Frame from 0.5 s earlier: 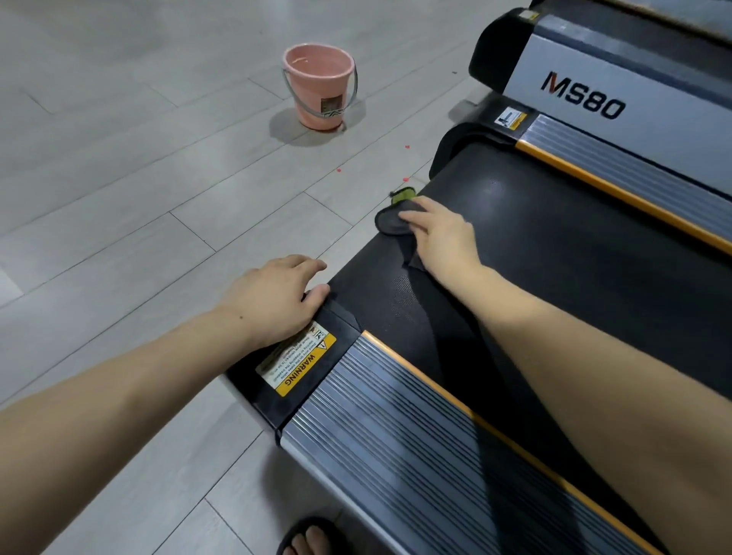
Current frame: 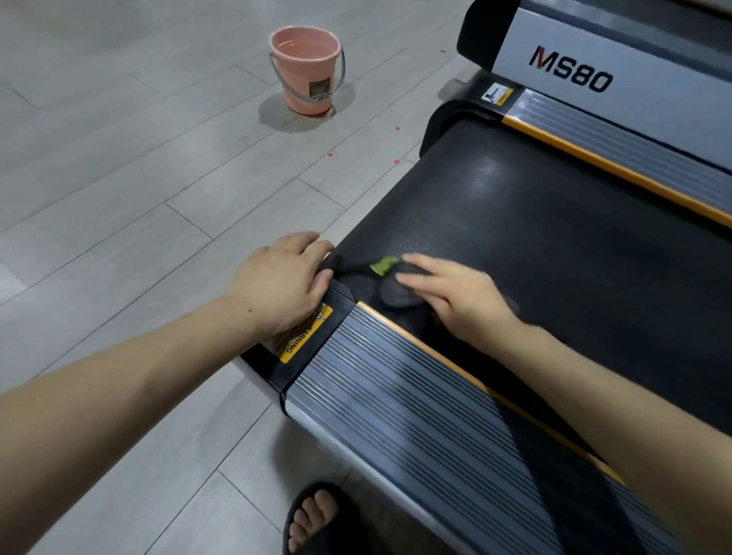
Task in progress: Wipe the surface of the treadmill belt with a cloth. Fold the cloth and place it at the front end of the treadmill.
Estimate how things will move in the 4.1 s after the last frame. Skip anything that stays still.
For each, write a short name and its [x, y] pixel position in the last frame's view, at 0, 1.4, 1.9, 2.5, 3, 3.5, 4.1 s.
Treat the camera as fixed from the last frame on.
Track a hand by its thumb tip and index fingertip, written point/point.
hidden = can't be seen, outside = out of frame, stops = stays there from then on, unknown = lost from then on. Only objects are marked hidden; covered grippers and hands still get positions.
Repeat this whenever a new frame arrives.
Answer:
dark gray cloth with green patch: [398, 285] [644, 482] outside outside outside outside [463, 472]
left hand: [328, 267]/[329, 245] [556, 460]/[527, 421] [629, 504]/[607, 461] outside/[604, 542] [570, 501]/[587, 530] [447, 404]/[457, 428] [456, 403]/[454, 384]
right hand: [416, 285]/[399, 277] [665, 480]/[643, 452] outside outside outside outside [514, 498]/[529, 433]

